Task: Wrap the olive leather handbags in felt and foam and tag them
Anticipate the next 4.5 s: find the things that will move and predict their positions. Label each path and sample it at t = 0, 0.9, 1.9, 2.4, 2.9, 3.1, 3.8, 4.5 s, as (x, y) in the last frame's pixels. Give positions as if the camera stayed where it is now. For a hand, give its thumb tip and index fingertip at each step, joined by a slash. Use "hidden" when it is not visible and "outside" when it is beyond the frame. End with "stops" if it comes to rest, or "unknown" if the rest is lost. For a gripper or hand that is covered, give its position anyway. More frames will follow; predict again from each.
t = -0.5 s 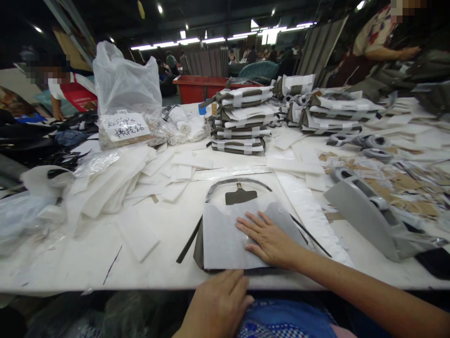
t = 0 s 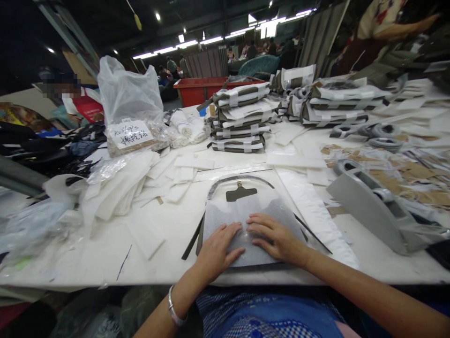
olive leather handbag: (247, 229) (247, 229) (242, 210) (242, 208) (243, 216) (245, 221) (247, 227) (247, 231)
thin white felt sheet: (247, 234) (245, 232) (237, 198) (236, 197) (238, 204) (240, 211) (250, 225) (252, 237)
left hand: (242, 248)/(241, 228) (243, 250)/(245, 238) (235, 214)/(233, 206) (235, 213)/(231, 209) (234, 210)/(229, 214) (235, 214)/(229, 215) (249, 251)/(251, 225) (251, 252)/(250, 228)
right hand: (254, 240)/(246, 231) (259, 239)/(247, 239) (254, 213)/(250, 206) (253, 209)/(255, 211) (254, 210)/(261, 216) (254, 213)/(262, 217) (253, 205)/(259, 209) (249, 214)/(235, 211)

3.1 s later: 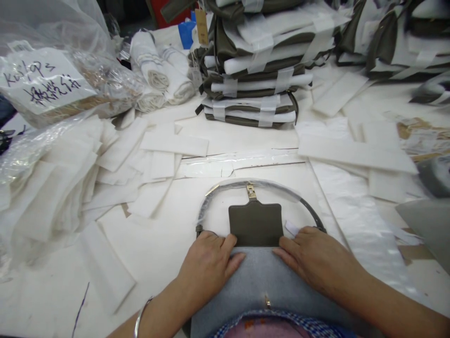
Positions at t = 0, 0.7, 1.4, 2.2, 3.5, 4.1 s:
olive leather handbag: (262, 270) (267, 288) (273, 323) (269, 312) (272, 319) (267, 316)
thin white felt sheet: (262, 284) (277, 304) (279, 315) (279, 337) (280, 324) (264, 332)
white foam strip: (357, 155) (357, 155) (357, 155) (357, 155) (346, 152) (261, 278)
left hand: (244, 255)/(233, 250) (270, 337)/(273, 286) outside/(273, 293) outside/(266, 333) outside/(277, 333) outside/(273, 336)
right hand: (275, 251)/(287, 255) (277, 242)/(285, 245) (280, 295)/(251, 286) (278, 298)/(252, 296) (363, 174)/(365, 157) outside

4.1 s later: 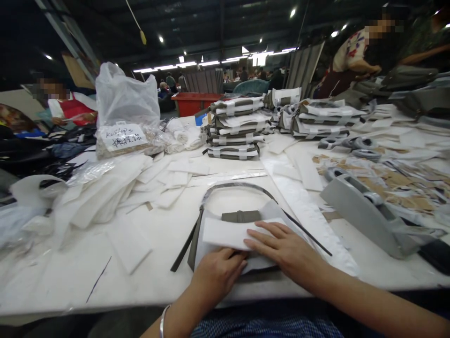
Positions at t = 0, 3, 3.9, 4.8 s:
white felt backing sheet: hidden outside (253, 281) (260, 281)
right hand: (271, 252)/(245, 244) outside (278, 281)/(261, 269) (313, 292)/(307, 287)

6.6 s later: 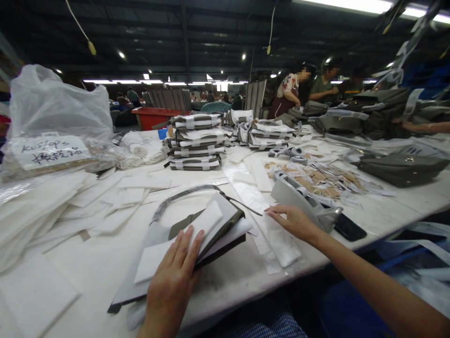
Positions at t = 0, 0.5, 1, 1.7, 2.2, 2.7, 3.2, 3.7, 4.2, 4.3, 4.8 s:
olive leather handbag: (187, 244) (185, 237) (190, 238) (199, 247) (192, 250) stops
thin white felt sheet: (179, 253) (176, 246) (185, 250) (199, 263) (193, 267) (190, 266) stops
white foam strip: (181, 242) (176, 235) (186, 239) (202, 254) (191, 256) stops
white felt backing sheet: (225, 237) (220, 227) (227, 240) (152, 309) stops
narrow translucent wrapping band: (280, 237) (236, 290) (239, 280) (222, 205) (218, 207) (229, 226) (233, 264) (238, 274) (237, 269) stops
left hand: (186, 260)/(201, 233) (186, 253)/(192, 227) (189, 257)/(206, 233) (211, 272)/(226, 258) (196, 275)/(215, 260) (198, 272)/(215, 256) (202, 275)/(215, 254) (222, 293)/(229, 258) (222, 290)/(228, 257) stops
right hand: (269, 211)/(265, 213) (234, 252)/(227, 237) (225, 253)/(217, 246) (214, 207)/(224, 210) (215, 205)/(221, 206) (227, 239)/(222, 239) (246, 272)/(222, 268) (251, 292)/(235, 280) (211, 231)/(210, 226) (212, 230)/(216, 229) (245, 262)/(233, 243)

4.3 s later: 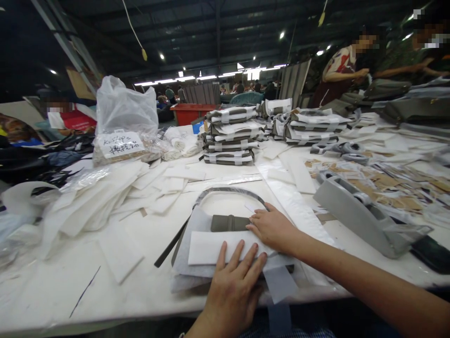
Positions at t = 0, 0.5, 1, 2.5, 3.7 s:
narrow translucent wrapping band: (274, 269) (276, 272) (275, 276) (272, 258) (292, 337)
left hand: (261, 286)/(267, 257) (258, 284)/(267, 255) (259, 284)/(268, 255) (265, 274)/(266, 251) (260, 271)/(266, 254)
right hand: (248, 227)/(251, 226) (289, 267)/(275, 244) (290, 291)/(272, 275) (286, 275)/(273, 257) outside

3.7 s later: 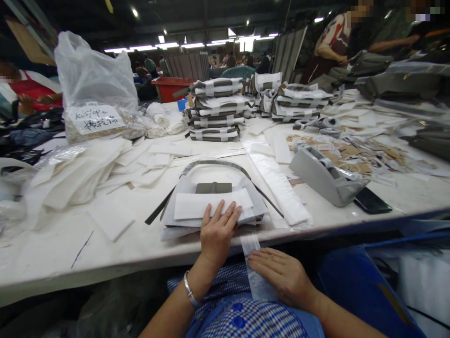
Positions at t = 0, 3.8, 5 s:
narrow translucent wrapping band: (255, 258) hidden (242, 204)
piece of clear tape: hidden (364, 191) (239, 198)
right hand: (267, 272)/(249, 266) (370, 200)/(363, 204) (235, 200)/(238, 190)

